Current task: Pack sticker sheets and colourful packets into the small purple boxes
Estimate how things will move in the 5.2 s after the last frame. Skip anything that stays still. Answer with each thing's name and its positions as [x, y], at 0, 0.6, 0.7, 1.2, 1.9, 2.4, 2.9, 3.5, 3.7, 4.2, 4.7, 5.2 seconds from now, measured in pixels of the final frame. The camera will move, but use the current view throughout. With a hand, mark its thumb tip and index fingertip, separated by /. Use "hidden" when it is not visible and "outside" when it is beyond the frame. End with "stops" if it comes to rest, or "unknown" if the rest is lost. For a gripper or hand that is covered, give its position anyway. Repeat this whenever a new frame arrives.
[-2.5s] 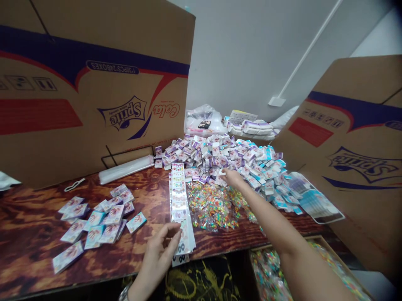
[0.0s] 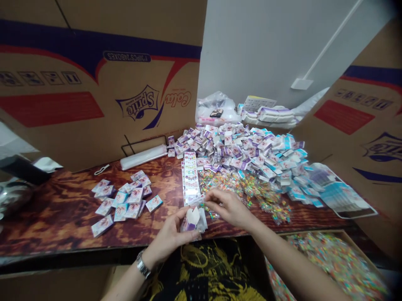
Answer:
small purple box: [191, 221] [190, 226] [191, 223] [185, 211] [187, 207] [189, 207] [189, 205] [192, 203] [193, 206] [189, 207] [186, 207] [183, 207]
sticker sheet: [197, 201] [194, 205] [195, 202] [206, 189] [189, 202] [190, 201] hidden hidden hidden hidden hidden hidden
colourful bead packet: [210, 211] [207, 211] [206, 210] [208, 199] [191, 205] [191, 204] hidden hidden hidden hidden hidden hidden
left hand: [200, 233]/[200, 209] [198, 240]/[200, 215] [198, 237]/[200, 210] [190, 218]/[189, 200] [184, 212]/[186, 194] [186, 214]/[189, 193] [186, 214]/[188, 193] [187, 217]/[192, 200] [187, 219]/[194, 206] [187, 214]/[188, 202] [184, 216]/[189, 204] [183, 214]/[185, 199]
right hand: [206, 203]/[207, 206] [201, 202]/[202, 204] [201, 202]/[201, 201] [208, 192]/[207, 190] [195, 208]/[189, 206] [190, 204]/[193, 202] [191, 204]/[190, 201] [193, 207]/[190, 199] [192, 209]/[188, 201] [198, 207]/[193, 207] [193, 207]/[188, 203] [187, 204]/[183, 201]

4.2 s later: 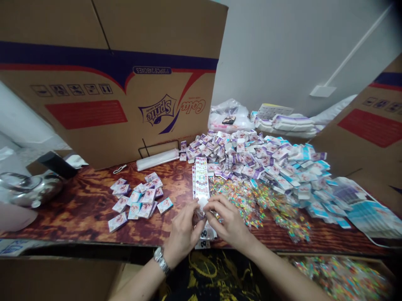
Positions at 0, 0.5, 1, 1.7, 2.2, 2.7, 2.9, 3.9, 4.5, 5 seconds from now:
small purple box: [200, 212] [198, 211] [196, 211] [196, 212] [197, 210] [195, 215] [193, 213] [183, 215] [158, 192] [153, 191]
sticker sheet: [202, 180] [202, 180] [202, 180] [202, 180] [202, 180] [202, 180] [202, 180] [202, 180] [202, 180] [202, 189]
small blue box: [165, 205] [165, 205] [165, 205] [165, 205] [165, 205] [165, 205] [165, 205] [165, 205] [160, 197] [157, 196]
left hand: [198, 219]/[200, 207] [196, 221]/[201, 208] [194, 218]/[197, 203] [194, 219]/[194, 198] [195, 217]/[192, 196] [193, 219]/[187, 195] [193, 216]/[185, 193] [184, 218]/[183, 198] [169, 199]/[169, 185] [207, 226]/[209, 210]
right hand: [210, 212]/[205, 212] [205, 213]/[200, 208] [199, 208]/[196, 205] [201, 210]/[194, 209] [203, 214]/[197, 204] [202, 223]/[194, 210] [202, 219]/[196, 203] [194, 223]/[190, 200] [211, 194]/[207, 183] [202, 189]/[200, 178]

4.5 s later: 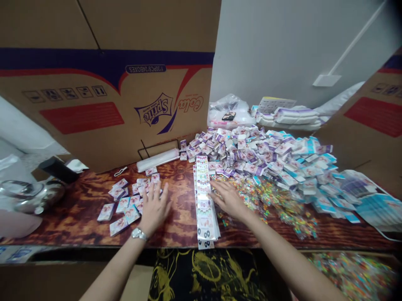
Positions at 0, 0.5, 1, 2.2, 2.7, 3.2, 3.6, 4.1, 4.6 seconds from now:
sticker sheet: [203, 198] [203, 191] [198, 186] [194, 210] [198, 214] [208, 214] [208, 214] [197, 212] [196, 216]
left hand: [170, 200]/[169, 186] [210, 226]/[211, 210] [194, 203]/[206, 204] [198, 208]/[201, 205] [198, 209]/[205, 210] [206, 220]/[206, 217] [208, 219]/[206, 217] [202, 214]/[200, 208] [202, 217]/[202, 218]
right hand: [212, 193]/[208, 182] [203, 189]/[201, 177] [208, 194]/[201, 188] [203, 221]/[193, 211] [205, 216]/[202, 217] [208, 217]/[210, 219] [212, 215]/[211, 218] [225, 174]/[224, 174] [237, 155]/[240, 152]

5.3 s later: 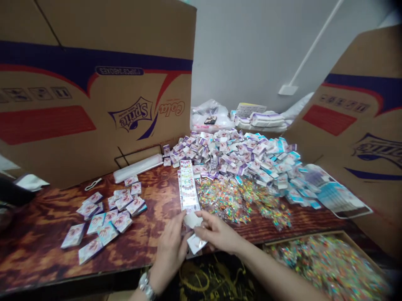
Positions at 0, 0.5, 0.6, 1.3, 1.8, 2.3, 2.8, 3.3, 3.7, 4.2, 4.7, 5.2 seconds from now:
small purple box: [193, 230] [194, 240] [190, 239] [181, 226] [185, 228] [187, 230] [188, 229] [186, 223] [189, 221] [192, 219] [187, 222] [188, 227]
sticker sheet: [186, 222] [200, 222] [196, 223] [216, 199] [196, 214] [191, 213] [194, 208] [192, 213] hidden hidden hidden hidden
colourful bead packet: hidden hidden hidden [214, 205] [200, 220] [196, 217] [197, 213] [192, 217] hidden hidden hidden hidden
left hand: [185, 230]/[185, 211] [199, 253]/[203, 231] [195, 250]/[198, 228] [186, 233]/[185, 217] [190, 236]/[187, 214] [190, 239]/[188, 216] [189, 238]/[187, 216] [183, 231]/[183, 211] [186, 231]/[187, 212] [188, 231]/[190, 213] [188, 230]/[188, 217] [186, 234]/[188, 218]
right hand: [196, 226]/[192, 222] [205, 223]/[202, 224] [204, 219]/[199, 220] [213, 201]/[215, 200] [199, 220]/[200, 217] [197, 216]/[195, 220] [196, 212]/[196, 204] [195, 220]/[193, 218] [191, 222]/[192, 221] [194, 222]/[192, 214] [198, 222]/[194, 217] [192, 224]/[189, 219]

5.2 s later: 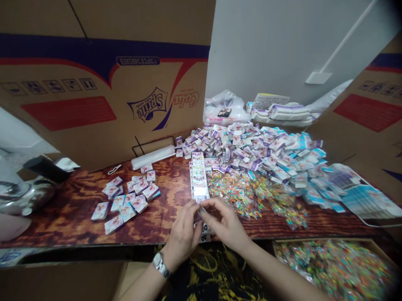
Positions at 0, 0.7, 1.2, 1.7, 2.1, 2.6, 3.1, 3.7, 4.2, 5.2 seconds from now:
small purple box: [200, 214] [199, 215] [199, 217] [201, 213] [203, 219] [170, 196] [164, 203] stops
sticker sheet: [199, 178] [199, 178] [199, 178] [199, 178] [199, 178] [199, 178] [199, 187] [199, 189] [191, 210] [193, 209]
left hand: [197, 221]/[200, 206] [199, 221]/[197, 202] [199, 221]/[197, 202] [200, 222]/[199, 201] [198, 221]/[199, 203] [174, 200]/[170, 184] [207, 223]/[206, 206] [206, 216]/[207, 208] [186, 197]/[198, 200] [192, 202]/[197, 203]
right hand: [204, 212]/[201, 207] [205, 210]/[199, 208] [206, 214]/[198, 208] [208, 216]/[204, 206] [207, 218]/[201, 208] [204, 192]/[201, 180] [202, 185]/[198, 180] [205, 183]/[201, 178] [208, 221]/[197, 216] [201, 217]/[192, 214]

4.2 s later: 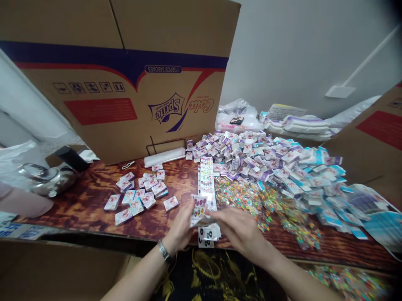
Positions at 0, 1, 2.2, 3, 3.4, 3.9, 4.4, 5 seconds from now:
small purple box: hidden hidden [220, 167] [220, 167] [220, 167] [220, 167] [220, 167] [228, 163]
sticker sheet: [201, 210] [203, 210] [204, 214] [200, 203] [199, 202] [207, 204] [213, 202] [251, 189]
colourful bead packet: hidden hidden hidden hidden [229, 191] [209, 212] [212, 210] [244, 200]
left hand: [195, 198]/[206, 203] [201, 204]/[205, 206] [202, 218]/[203, 213] [199, 210]/[198, 209] [199, 207]/[197, 205] [208, 208]/[205, 202] [210, 208]/[207, 204] [228, 172]/[230, 172]
right hand: [216, 224]/[206, 218] [208, 219]/[200, 216] [208, 218]/[203, 217] [219, 172]/[220, 169] [226, 189]/[227, 190] [212, 205]/[212, 206] [214, 206]/[213, 198] [246, 196]/[246, 200]

